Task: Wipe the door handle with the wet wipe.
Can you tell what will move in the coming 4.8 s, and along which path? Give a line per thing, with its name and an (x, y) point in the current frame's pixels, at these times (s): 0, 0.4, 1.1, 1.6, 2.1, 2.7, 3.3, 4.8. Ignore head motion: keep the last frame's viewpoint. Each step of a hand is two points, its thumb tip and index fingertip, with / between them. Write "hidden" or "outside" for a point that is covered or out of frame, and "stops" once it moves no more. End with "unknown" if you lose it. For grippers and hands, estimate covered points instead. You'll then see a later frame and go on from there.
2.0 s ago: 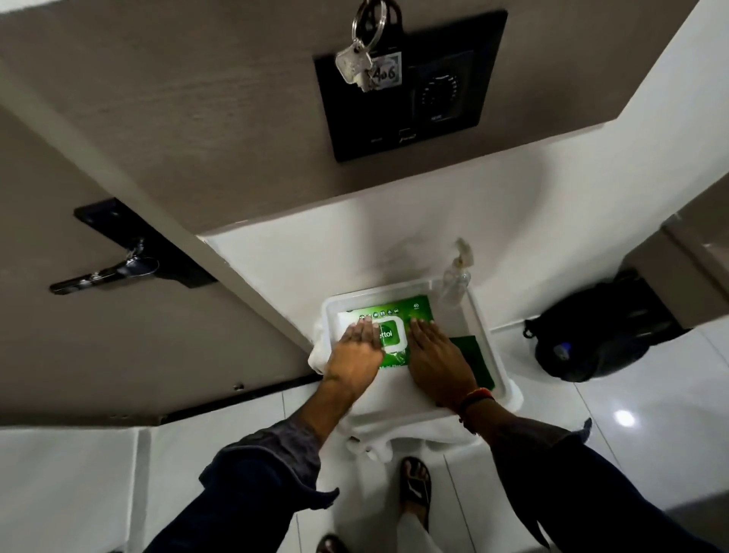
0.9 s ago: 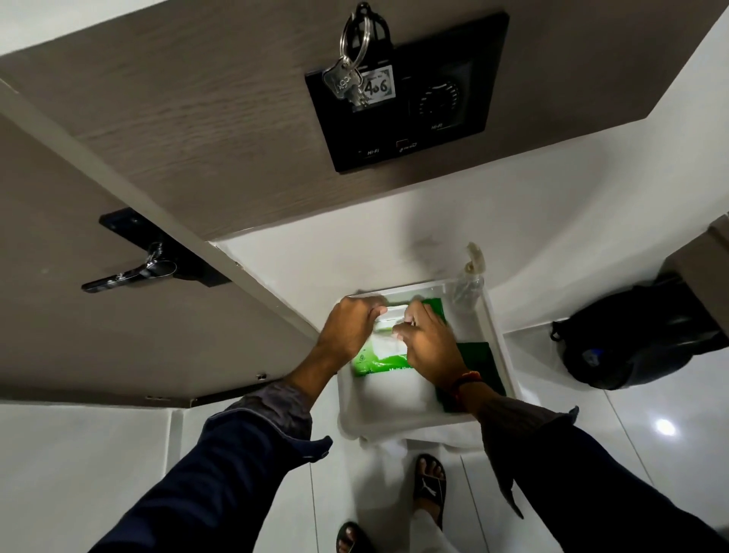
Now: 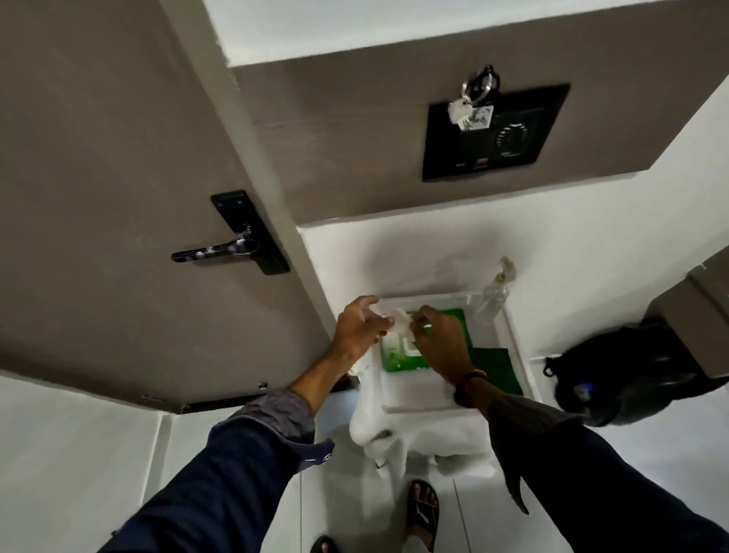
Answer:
white wet wipe: (400, 324) (321, 299) (234, 302) (244, 294) (231, 281) (244, 243) (242, 251) (250, 268)
green Dettol wet wipe pack: (419, 341) (399, 349) stops
left hand: (392, 317)/(381, 303) (287, 294)/(290, 282) (219, 282)/(224, 287) (221, 289)/(213, 295) (184, 259)/(195, 259) (274, 270)/(268, 239) (280, 269)/(251, 235) (291, 241)/(263, 249)
right hand: (417, 324)/(415, 325) (350, 304)/(342, 307) (256, 301)/(234, 308) (266, 278)/(254, 283) (264, 258)/(263, 265) (259, 232)/(265, 191) (301, 195)/(297, 140) (301, 200)/(299, 142)

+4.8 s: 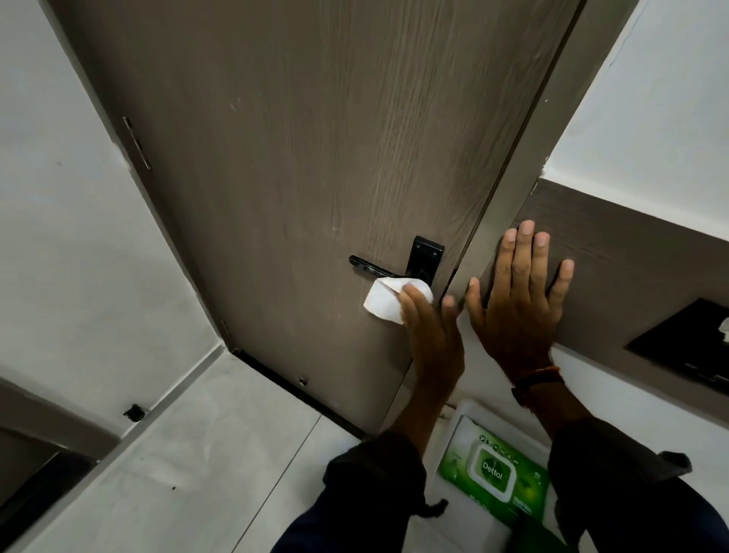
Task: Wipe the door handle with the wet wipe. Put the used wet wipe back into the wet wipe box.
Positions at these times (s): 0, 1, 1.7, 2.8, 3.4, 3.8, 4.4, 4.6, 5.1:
white wet wipe: (394, 298) (380, 281) (340, 261) (378, 266) (380, 276) (395, 276) (416, 286) (417, 293) (467, 436)
left hand: (446, 301)/(414, 289) (417, 285)/(384, 264) (371, 283)/(361, 258) (408, 307)/(396, 270) (428, 294)/(385, 271) (440, 301)/(403, 275) (396, 283)/(408, 282) (383, 279)/(391, 277) (453, 419)/(466, 409)
right hand: (481, 274)/(522, 233) (481, 274)/(522, 234) (481, 275)/(522, 235) (473, 269)/(512, 228) (481, 274)/(524, 235) (476, 276)/(518, 234) (411, 294)/(406, 294) (419, 303)/(419, 305) (485, 448)/(505, 446)

